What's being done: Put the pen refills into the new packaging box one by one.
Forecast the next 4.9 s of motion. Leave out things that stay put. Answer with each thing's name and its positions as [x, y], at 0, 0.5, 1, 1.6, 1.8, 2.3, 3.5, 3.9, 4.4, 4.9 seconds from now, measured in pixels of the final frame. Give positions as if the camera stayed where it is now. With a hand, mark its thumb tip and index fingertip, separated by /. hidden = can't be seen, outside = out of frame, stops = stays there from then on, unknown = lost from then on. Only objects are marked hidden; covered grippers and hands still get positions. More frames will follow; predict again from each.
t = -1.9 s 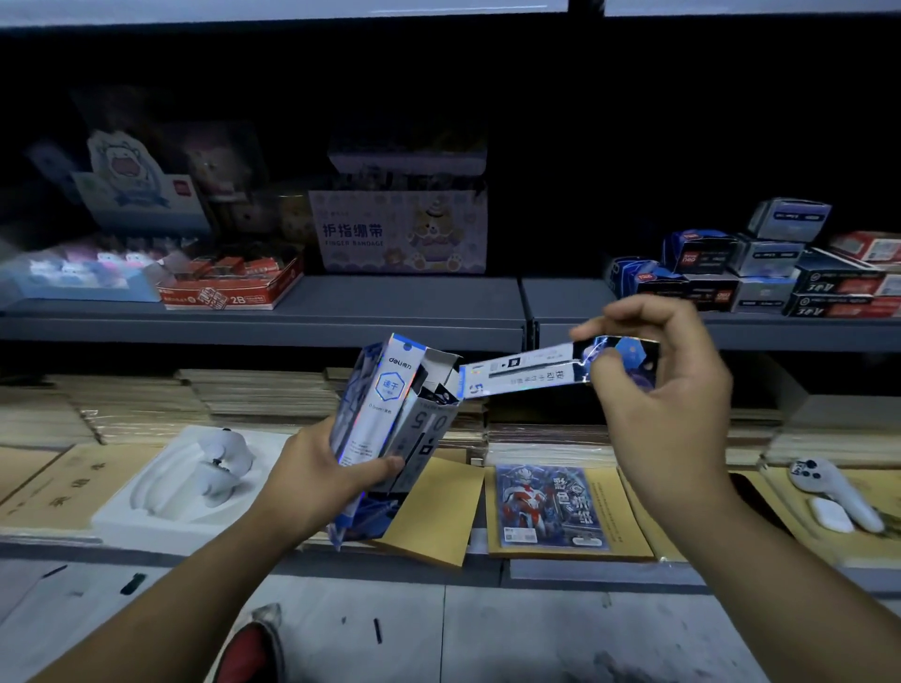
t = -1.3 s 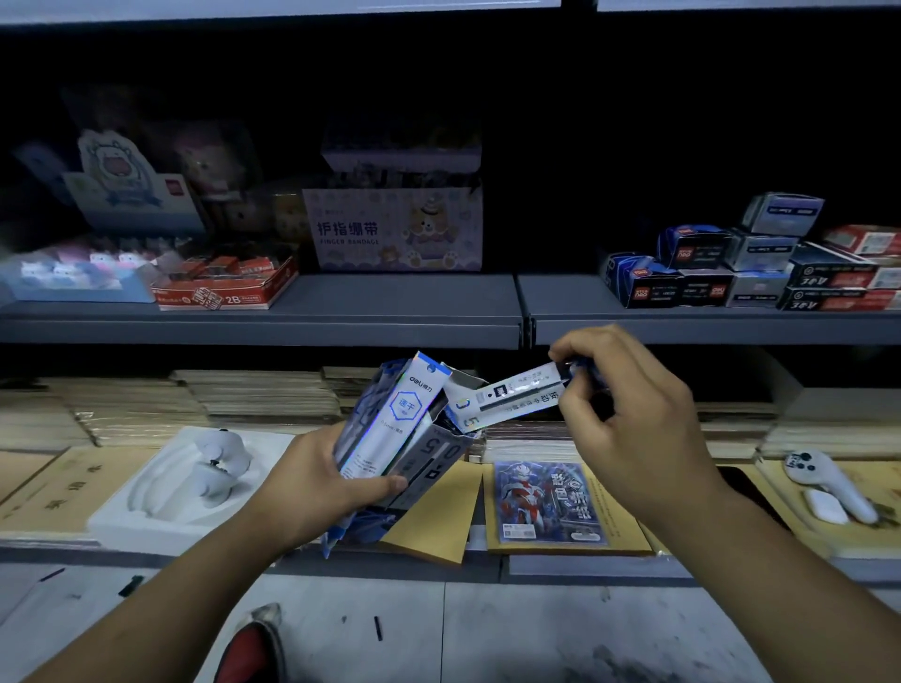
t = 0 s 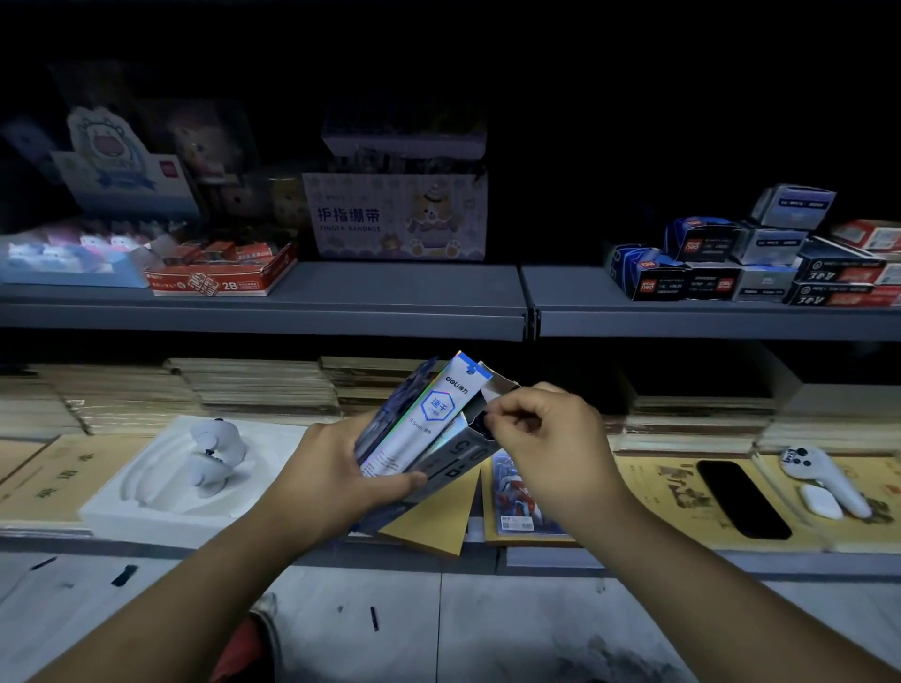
gray pen refill box: [448, 458] [445, 454] [454, 462] [451, 459] [454, 458] [473, 473] [467, 467] [457, 462] [452, 463] [433, 443]
bunch of packaged pen refills: [391, 420] [391, 413] [405, 426] [395, 414] [397, 416] [424, 433] [418, 427] [410, 421] [408, 417] [386, 415]
white and blue pen refill packet: [418, 424] [415, 416] [431, 433] [421, 417] [425, 419] [446, 447] [443, 436] [432, 430] [434, 426] [520, 366]
left hand: [424, 476]/[399, 462] [423, 472]/[400, 456] [433, 479]/[419, 453] [428, 475]/[405, 454] [430, 476]/[407, 456] [449, 492]/[435, 453] [444, 490]/[429, 467] [437, 486]/[418, 465] [437, 478]/[414, 461] [412, 459]/[396, 436]
right hand: [493, 418]/[483, 421] [496, 412]/[481, 412] [497, 428]/[477, 427] [500, 412]/[490, 405] [504, 417]/[505, 410] [510, 451]/[497, 437] [502, 439]/[501, 421] [475, 398]/[476, 371] [469, 401]/[470, 405] [548, 326]/[563, 327]

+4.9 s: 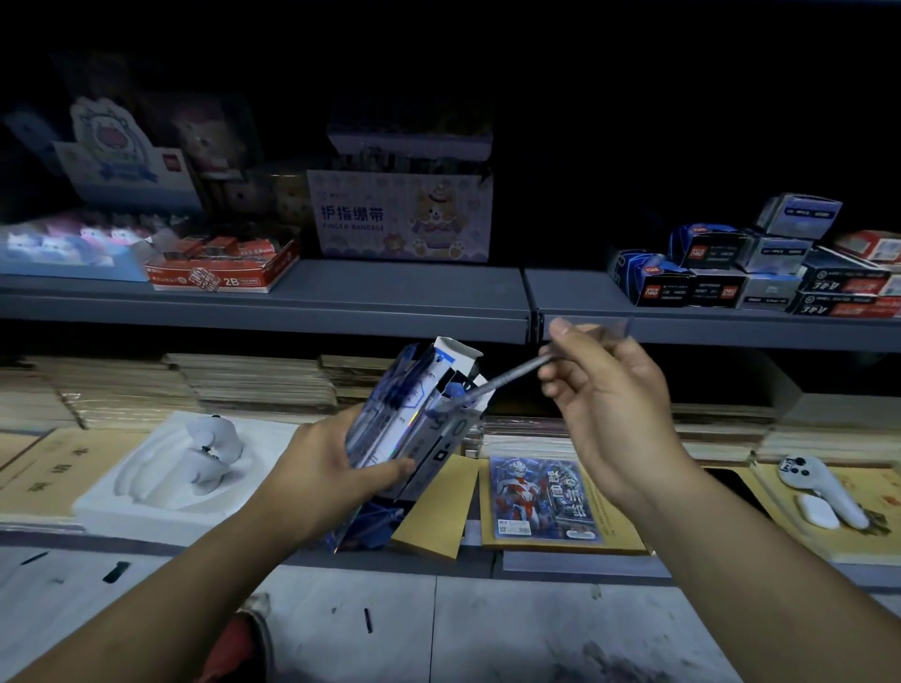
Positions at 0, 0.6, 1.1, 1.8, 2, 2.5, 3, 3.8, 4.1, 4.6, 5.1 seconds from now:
gray pen refill box: [434, 445] [429, 435] [443, 455] [446, 459] [447, 470] [453, 470] [458, 475] [454, 477] stops
bunch of packaged pen refills: [387, 415] [379, 413] [391, 420] [403, 421] [405, 430] [414, 436] stops
white and blue pen refill packet: [524, 369] [576, 359] [556, 356] [503, 399] [493, 415] hidden hidden hidden hidden hidden hidden
left hand: [412, 461]/[396, 437] [407, 455]/[388, 429] [419, 477]/[403, 448] [422, 482]/[406, 458] [426, 486]/[407, 458] [431, 490]/[408, 467] [431, 496]/[414, 470] [429, 495]/[417, 464] [427, 487]/[413, 447] [422, 498]/[416, 467] [418, 484]/[408, 444]
right hand: [553, 330]/[568, 331] [612, 342]/[610, 306] [593, 333]/[580, 311] [499, 397]/[494, 393] [506, 397]/[490, 407] [486, 419]/[494, 425] [488, 444]/[498, 435] [498, 440]/[499, 439] [506, 421]/[504, 423] [495, 442]/[498, 443] [503, 421]/[496, 428]

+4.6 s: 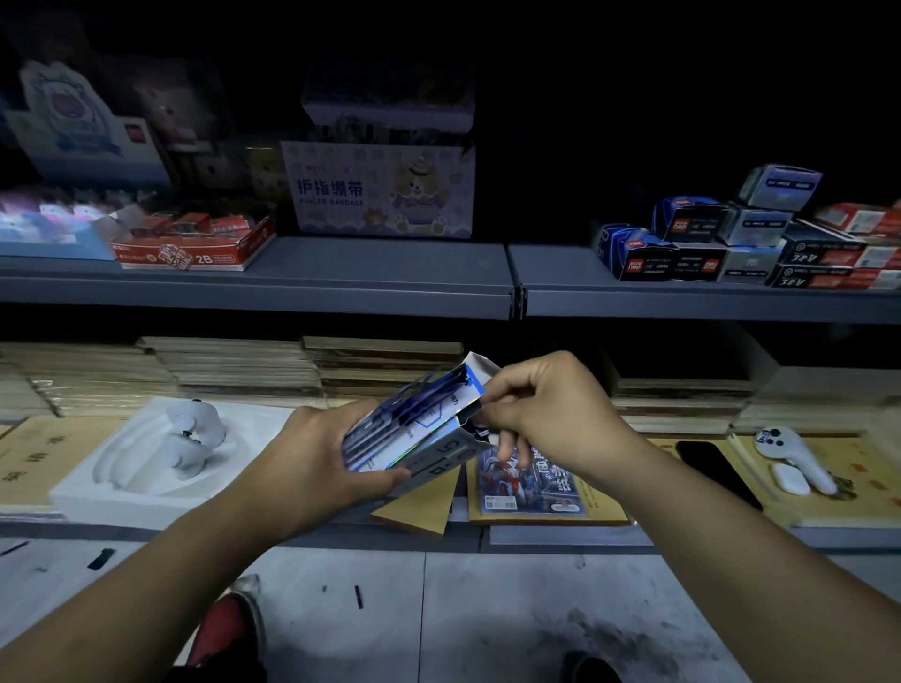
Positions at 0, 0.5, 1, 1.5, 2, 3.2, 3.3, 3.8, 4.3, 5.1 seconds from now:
gray pen refill box: [436, 455] [432, 450] [437, 449] [438, 447] [440, 447] [437, 426] [437, 427] [451, 460] [451, 465] [458, 476]
bunch of packaged pen refills: [401, 421] [403, 417] [408, 420] [409, 413] [396, 410] [382, 391] [382, 392] [416, 425] [417, 427] [431, 442]
left hand: [407, 474]/[399, 443] [403, 461]/[392, 422] [408, 468]/[405, 429] [414, 461]/[398, 421] [413, 467]/[391, 439] [410, 455]/[390, 424] [410, 457]/[389, 429] [428, 486]/[423, 449] [427, 488]/[436, 448] [424, 496]/[441, 459]
right hand: [479, 418]/[482, 418] [486, 396]/[479, 403] [485, 407]/[487, 414] [483, 407]/[483, 408] [475, 410]/[480, 418] [487, 370]/[472, 374] [493, 369]/[479, 363] [489, 441]/[474, 425] [484, 439]/[470, 430] [488, 441]/[460, 439]

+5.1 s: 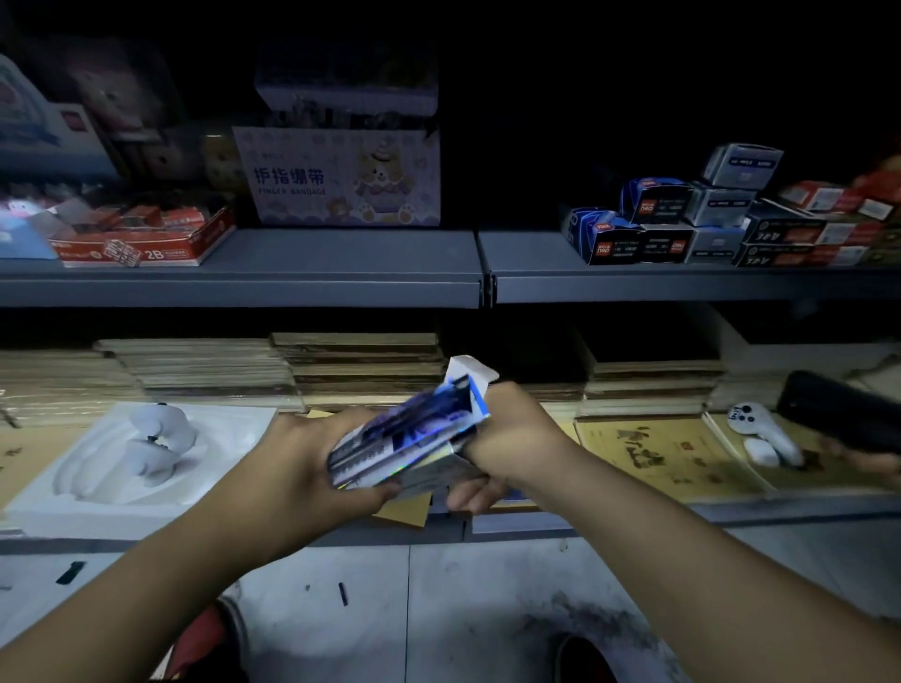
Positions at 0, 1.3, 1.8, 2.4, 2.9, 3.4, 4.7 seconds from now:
gray pen refill box: [429, 469] [427, 453] [423, 450] [406, 420] [412, 426] stops
bunch of packaged pen refills: [398, 437] [374, 406] [373, 404] [356, 386] [366, 397] [369, 400] [371, 406]
white and blue pen refill packet: hidden hidden hidden hidden hidden [396, 390] [450, 348]
left hand: [395, 492]/[408, 454] [409, 480]/[372, 446] [403, 478]/[375, 447] [382, 449]/[359, 424] [390, 458]/[369, 427] [389, 456]/[369, 431] [383, 456]/[359, 435]
right hand: [460, 432]/[432, 432] [442, 396]/[433, 403] [437, 417]/[432, 402] [438, 333]/[454, 331] [426, 374]/[429, 384] [434, 359]/[441, 355] [510, 296]/[490, 325]

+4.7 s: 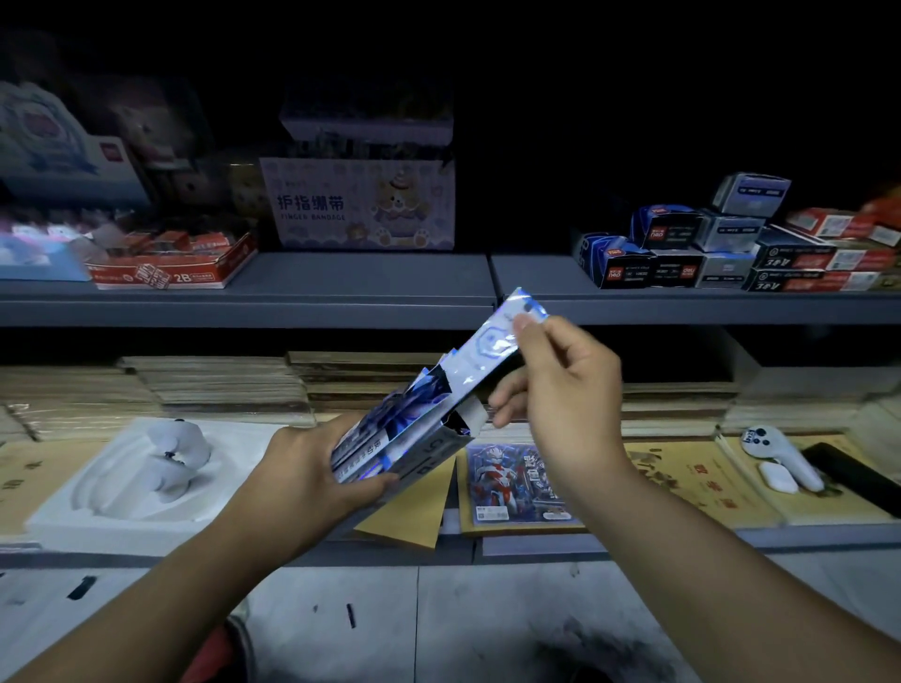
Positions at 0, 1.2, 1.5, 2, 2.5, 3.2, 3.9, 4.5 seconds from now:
gray pen refill box: [427, 449] [403, 438] [411, 446] [407, 451] [408, 464] [413, 453] [414, 449] [391, 429]
bunch of packaged pen refills: [387, 427] [347, 405] [357, 410] [364, 413] [376, 432] [379, 421] [379, 420] [340, 398]
white and blue pen refill packet: [466, 370] [508, 345] [466, 377] [453, 402] hidden hidden hidden hidden
white and blue pen refill packet: hidden hidden hidden hidden [412, 421] [405, 411] [438, 387] [481, 352]
left hand: [398, 476]/[375, 455] [377, 461]/[359, 446] [383, 467]/[362, 448] [385, 471]/[365, 450] [395, 480]/[389, 446] [394, 471]/[383, 444] [391, 467]/[381, 441] [364, 453]/[342, 441]
right hand: [525, 321]/[505, 349] [542, 319]/[553, 271] [468, 380]/[466, 336] [450, 406]/[453, 399] [444, 459]/[441, 461] [450, 365]/[444, 400] [478, 355]/[462, 346] [528, 325]/[535, 299]

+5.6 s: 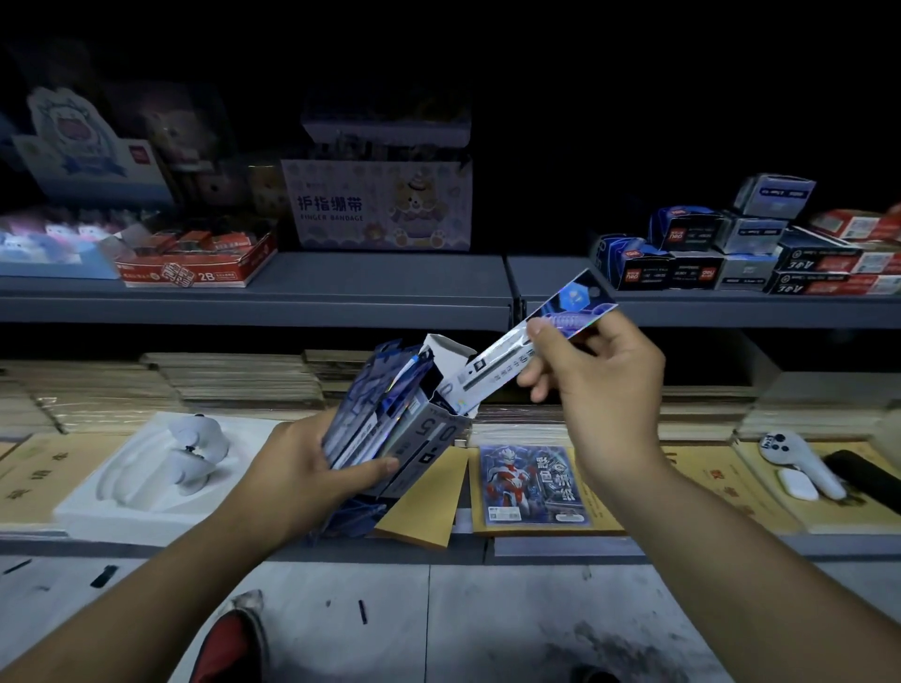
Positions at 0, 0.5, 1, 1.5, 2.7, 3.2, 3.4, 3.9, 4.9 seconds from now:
gray pen refill box: [421, 442] [426, 451] [420, 465] [419, 460] [428, 453] [409, 431] [410, 429] [419, 439] [420, 452]
bunch of packaged pen refills: [372, 408] [383, 414] [390, 429] [391, 418] [398, 423] [364, 397] [365, 395] [378, 404] [395, 421]
white and blue pen refill packet: [517, 351] [470, 385] hidden hidden hidden hidden hidden hidden hidden
white and blue pen refill packet: hidden hidden hidden hidden [435, 407] [536, 331] [535, 334] [465, 387] [467, 413]
left hand: [393, 462]/[373, 444] [399, 470]/[375, 453] [403, 478]/[387, 459] [407, 471]/[389, 450] [402, 468]/[396, 442] [384, 449]/[374, 426] [387, 449]/[377, 426] [394, 453]/[389, 425] [401, 468]/[407, 444]
right hand: [538, 325]/[540, 330] [476, 379]/[471, 381] [473, 439]/[474, 457] [449, 418]/[449, 421] [473, 362]/[479, 384] [600, 307]/[598, 305] [596, 307]/[591, 314] [479, 374]/[484, 379] [477, 413]/[470, 423]

